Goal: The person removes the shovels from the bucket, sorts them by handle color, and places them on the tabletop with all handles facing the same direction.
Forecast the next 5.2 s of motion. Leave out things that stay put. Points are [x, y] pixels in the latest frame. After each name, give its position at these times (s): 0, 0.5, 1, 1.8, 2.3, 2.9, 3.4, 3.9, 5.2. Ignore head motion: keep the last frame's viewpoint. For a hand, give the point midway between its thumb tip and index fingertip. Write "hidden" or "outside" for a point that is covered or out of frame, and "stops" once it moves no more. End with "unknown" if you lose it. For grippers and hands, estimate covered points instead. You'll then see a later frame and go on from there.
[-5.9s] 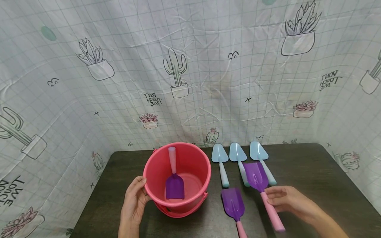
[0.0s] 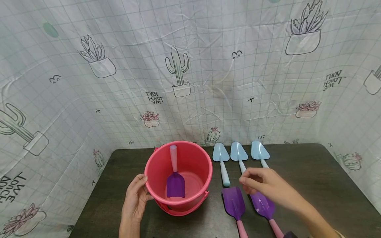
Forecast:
right hand: [248, 182] [240, 172] [237, 158] [214, 158] [205, 158] [198, 156] [192, 156] [188, 155] [183, 154]

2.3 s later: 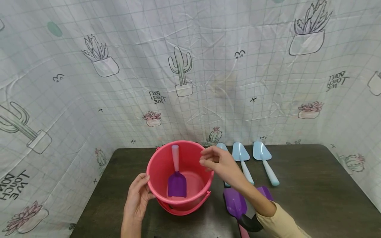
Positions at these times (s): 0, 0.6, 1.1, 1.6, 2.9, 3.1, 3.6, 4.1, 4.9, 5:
right hand: [207, 158] [200, 156] [194, 156] [190, 155] [185, 153] [184, 153] [183, 154] [182, 157] [183, 162] [183, 162]

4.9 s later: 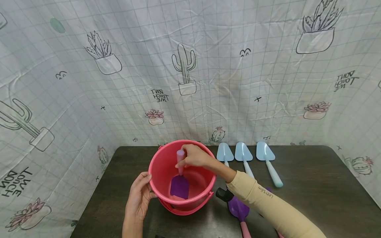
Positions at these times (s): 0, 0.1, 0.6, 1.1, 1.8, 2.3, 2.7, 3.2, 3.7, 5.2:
right hand: [185, 162] [186, 162] [189, 164] [190, 165] [189, 168] [190, 170] [191, 170] [192, 165] [193, 162] [203, 154]

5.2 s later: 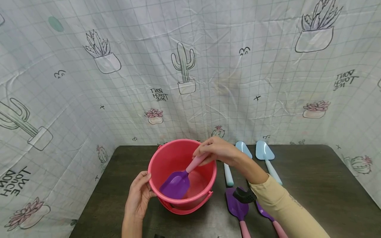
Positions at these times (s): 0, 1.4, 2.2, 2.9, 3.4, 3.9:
purple shovel with pink handle: [186, 173] [193, 162] [195, 154] [197, 143] [205, 139] [207, 140]
right hand: [202, 154] [214, 147] [217, 143] [217, 145] [218, 145] [219, 147]

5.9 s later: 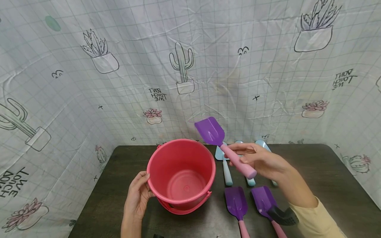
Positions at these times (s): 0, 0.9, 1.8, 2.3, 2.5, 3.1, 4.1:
purple shovel with pink handle: [221, 145] [232, 147] [247, 153] [251, 157] [254, 158] [258, 161] [268, 165]
right hand: [238, 152] [250, 155] [267, 164] [270, 167] [272, 168] [276, 171] [282, 176]

